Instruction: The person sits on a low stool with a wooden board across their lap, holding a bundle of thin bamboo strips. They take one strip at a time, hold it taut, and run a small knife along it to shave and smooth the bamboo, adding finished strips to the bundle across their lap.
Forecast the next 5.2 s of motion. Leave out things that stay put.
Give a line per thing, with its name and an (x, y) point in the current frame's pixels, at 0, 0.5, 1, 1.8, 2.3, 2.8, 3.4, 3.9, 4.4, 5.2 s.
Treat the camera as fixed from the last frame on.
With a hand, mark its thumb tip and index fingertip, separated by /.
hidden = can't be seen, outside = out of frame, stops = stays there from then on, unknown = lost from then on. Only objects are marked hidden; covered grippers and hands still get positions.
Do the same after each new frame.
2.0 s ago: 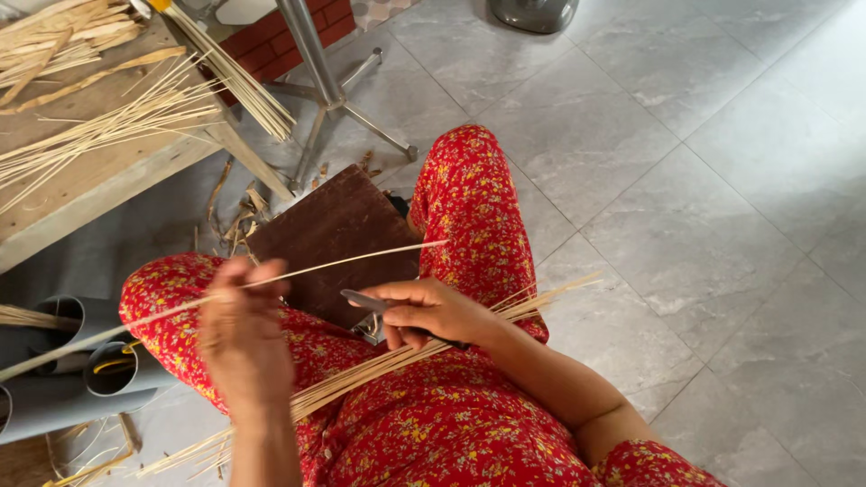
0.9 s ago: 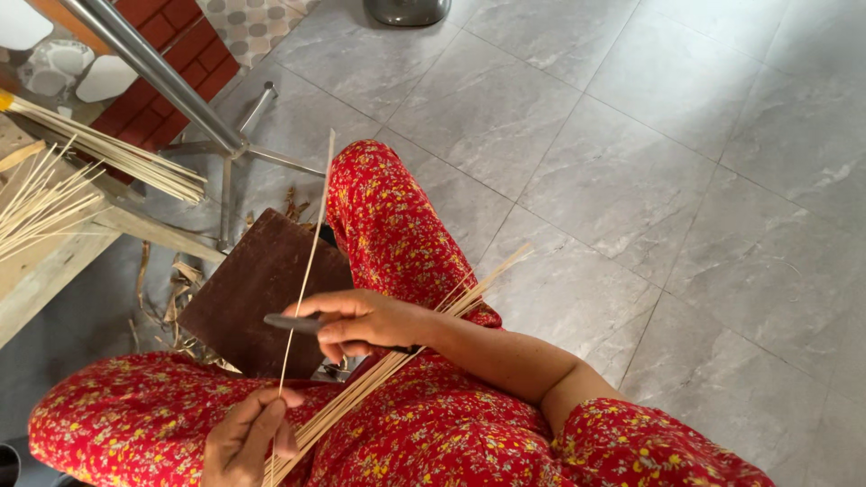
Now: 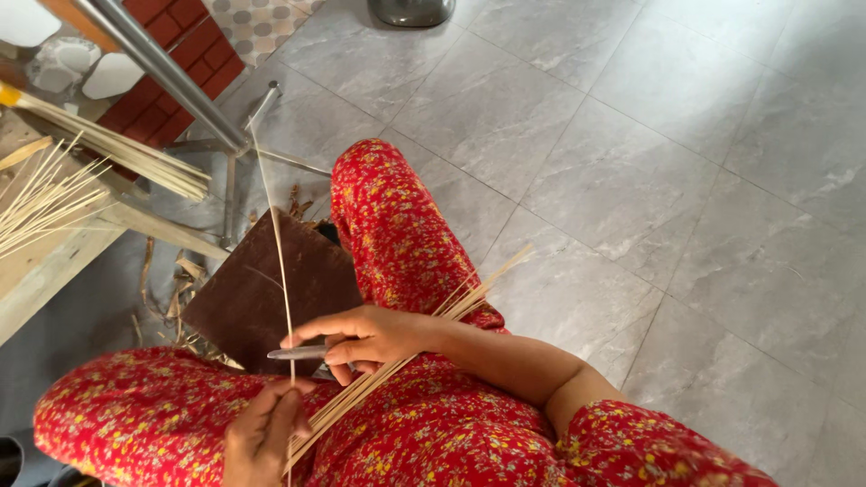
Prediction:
small black-handled knife: (326, 352) (408, 240) (365, 315) (424, 205) (338, 330) (380, 249) (396, 252) (319, 288) (368, 224) (360, 224)
thin bamboo strip: (287, 298) (316, 358) (309, 283) (271, 303) (333, 262) (317, 290) (254, 290) (279, 291) (269, 290) (97, 290)
left hand: (292, 396)/(309, 387) (280, 432)/(296, 420) (298, 382)/(311, 373) (241, 407)/(258, 398) (296, 374)/(309, 372) (269, 400)/(287, 395) (239, 404)/(256, 392) (248, 399)/(255, 385) (243, 398)/(250, 385) (77, 319)/(80, 312)
right hand: (332, 356)/(292, 337) (390, 228)/(371, 207) (359, 322)/(324, 299) (412, 190)/(394, 163) (330, 334)/(298, 325) (364, 237)/(342, 223) (383, 241)/(358, 208) (318, 291)/(273, 246) (349, 208)/(329, 174) (340, 211)/(325, 206)

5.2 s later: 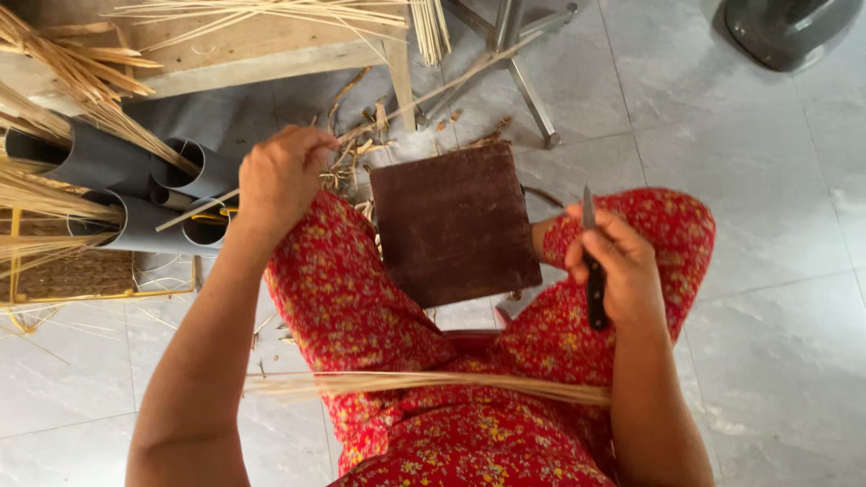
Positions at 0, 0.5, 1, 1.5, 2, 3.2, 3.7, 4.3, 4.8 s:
small black-handled knife: (593, 258) (570, 266) (568, 266) (579, 251) (619, 279) (594, 314) (522, 351) (566, 320) (608, 309)
thin bamboo strip: (355, 133) (217, 2) hidden hidden hidden hidden hidden hidden hidden
thin bamboo strip with split end: hidden hidden hidden hidden hidden (440, 332) (417, 307) (445, 318) (442, 320)
left hand: (326, 145)/(332, 141) outside (346, 70)/(347, 49) (420, 260)/(433, 237) (419, 344)/(423, 326) (429, 342)/(433, 334) (412, 313)/(410, 307) (410, 337)/(410, 325) (403, 345)/(403, 331)
right hand: (589, 234)/(575, 212) (562, 246)/(551, 228) (560, 247)/(547, 230) (575, 235)/(561, 208) (621, 274)/(606, 247) (592, 298)/(576, 264) (517, 342)/(507, 291) (561, 300)/(553, 261) (610, 289)/(608, 247)

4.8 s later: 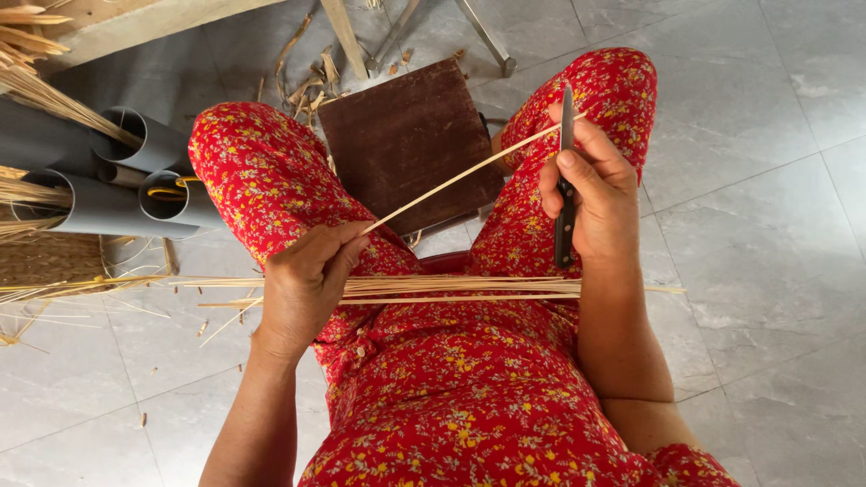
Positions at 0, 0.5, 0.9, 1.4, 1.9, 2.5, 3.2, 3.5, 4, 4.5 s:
small black-handled knife: (566, 176) (569, 174) (585, 168) (474, 242) (509, 202) (612, 163) (488, 213) (545, 183) (581, 183) (470, 217)
thin bamboo strip with split end: (399, 211) (399, 224) (399, 225) (425, 210) (422, 230) (397, 211) (424, 215) (421, 227) (396, 206) (413, 211)
left hand: (363, 241)/(361, 226) (371, 249)/(369, 233) (369, 249)/(367, 233) (388, 250)/(401, 247) (382, 269)/(400, 274) (357, 256)/(376, 257) (383, 255)/(400, 262) (377, 263)/(395, 267) (351, 255)/(370, 255) (370, 257)/(389, 259)
right hand: (564, 151)/(558, 112) (569, 148)/(566, 108) (589, 138)/(595, 97) (470, 237)/(448, 183) (496, 186)/(483, 152) (606, 139)/(606, 97) (478, 199)/(462, 170) (538, 162)/(528, 130) (578, 157)/(571, 120) (455, 205)/(439, 172)

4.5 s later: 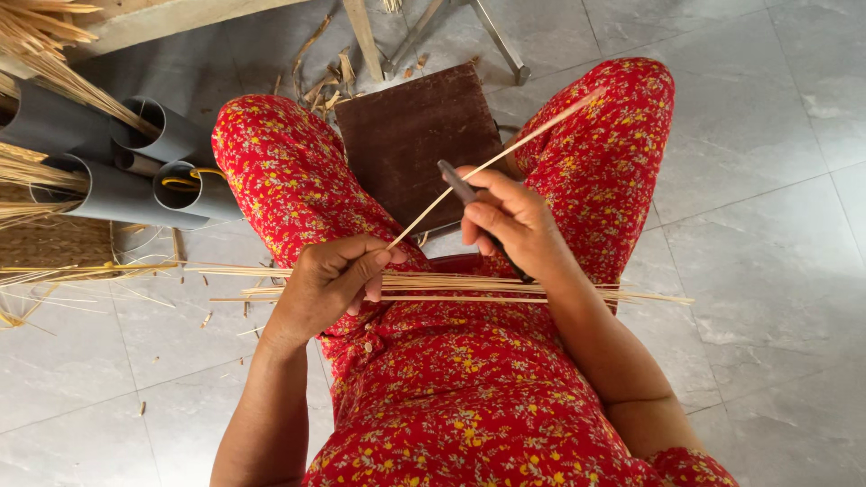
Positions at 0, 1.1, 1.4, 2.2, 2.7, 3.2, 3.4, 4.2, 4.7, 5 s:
small black-handled knife: (483, 219) (556, 201) (466, 235) (566, 178) (567, 175) (596, 174) (482, 228) (596, 175) (484, 265) (476, 234)
thin bamboo strip with split end: (428, 211) (406, 194) (431, 209) (421, 237) (418, 242) (408, 219) (426, 216) (322, 159) (184, 134) (414, 166)
left hand: (384, 253)/(401, 257) (361, 241)/(379, 243) (384, 250)/(400, 256) (379, 265)/(396, 268) (380, 268)/(398, 269) (374, 254)/(388, 255) (390, 248)/(406, 252) (302, 210)/(327, 198) (76, 132)/(49, 97) (356, 172)/(355, 159)
right hand: (468, 207)/(454, 174) (551, 180)/(540, 140) (454, 224)/(433, 186) (563, 154)/(558, 113) (570, 149)/(567, 110) (600, 142)/(611, 90) (478, 217)/(471, 165) (603, 147)/(604, 109) (476, 260)/(445, 243) (466, 219)/(451, 168)

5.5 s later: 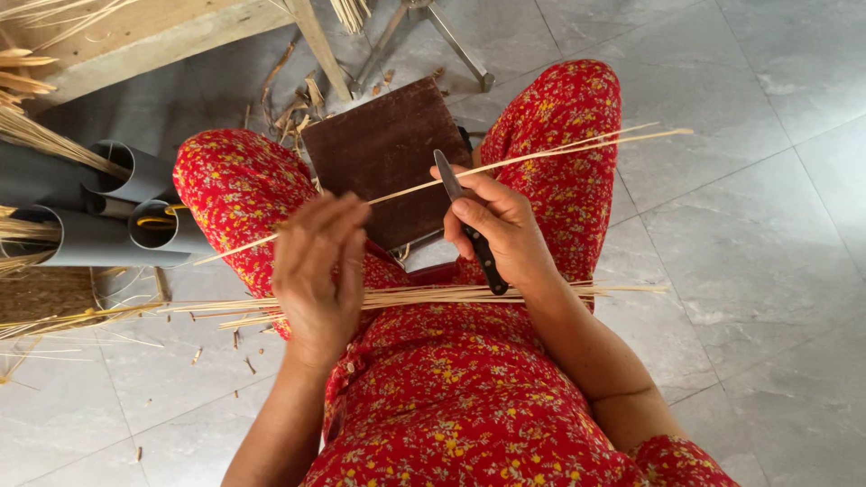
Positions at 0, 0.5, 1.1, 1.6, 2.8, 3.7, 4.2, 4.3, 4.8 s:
small black-handled knife: (470, 222) (436, 245) (563, 179) (597, 172) (523, 186) (442, 240) (518, 186) (532, 180) (607, 160)
thin bamboo strip with split end: (440, 181) (469, 176) (443, 190) (427, 203) (434, 189) (458, 180) (432, 205) (426, 211) (402, 174)
left hand: (358, 234)/(359, 218) (369, 241)/(367, 230) (342, 248)/(342, 239) (325, 255)/(325, 245) (350, 250)/(345, 240) (357, 273)/(376, 286) (332, 285)/(349, 302) (327, 285)/(344, 302) (314, 270)/(336, 279)
right hand: (457, 203)/(437, 173) (423, 231)/(402, 200) (561, 157)/(555, 123) (604, 147)/(601, 115) (517, 167)/(505, 136) (430, 231)/(408, 205) (512, 165)/(504, 134) (525, 160)/(519, 128) (610, 130)/(614, 96)

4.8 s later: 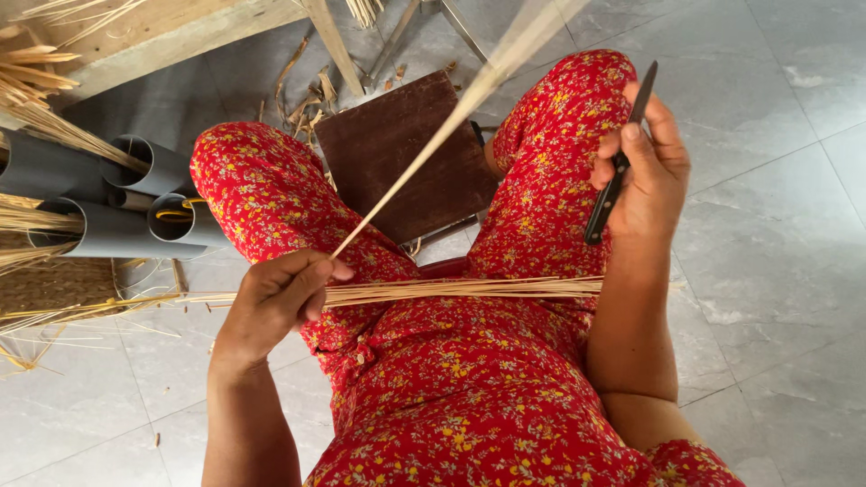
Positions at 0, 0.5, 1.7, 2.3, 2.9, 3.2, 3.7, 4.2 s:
small black-handled knife: (622, 153) (446, 240) (618, 158) (454, 234) (560, 175) (587, 169) (462, 242) (433, 260)
thin bamboo strip with split end: (413, 168) (470, 166) (414, 176) (454, 166) (437, 209) (432, 216) (388, 171) (465, 171)
left hand: (325, 263)/(347, 272) (385, 247)/(402, 258) (331, 263)/(351, 267) (381, 251)/(398, 256) (348, 274)/(366, 275) (337, 278)/(356, 277) (342, 238)/(353, 233) (384, 249)/(400, 252)
right hand: (626, 122)/(631, 87) (434, 233)/(410, 205) (624, 128)/(626, 94) (437, 219)/(416, 202) (557, 150)/(548, 121) (590, 141)/(585, 114) (453, 238)/(427, 200) (415, 249)/(389, 223)

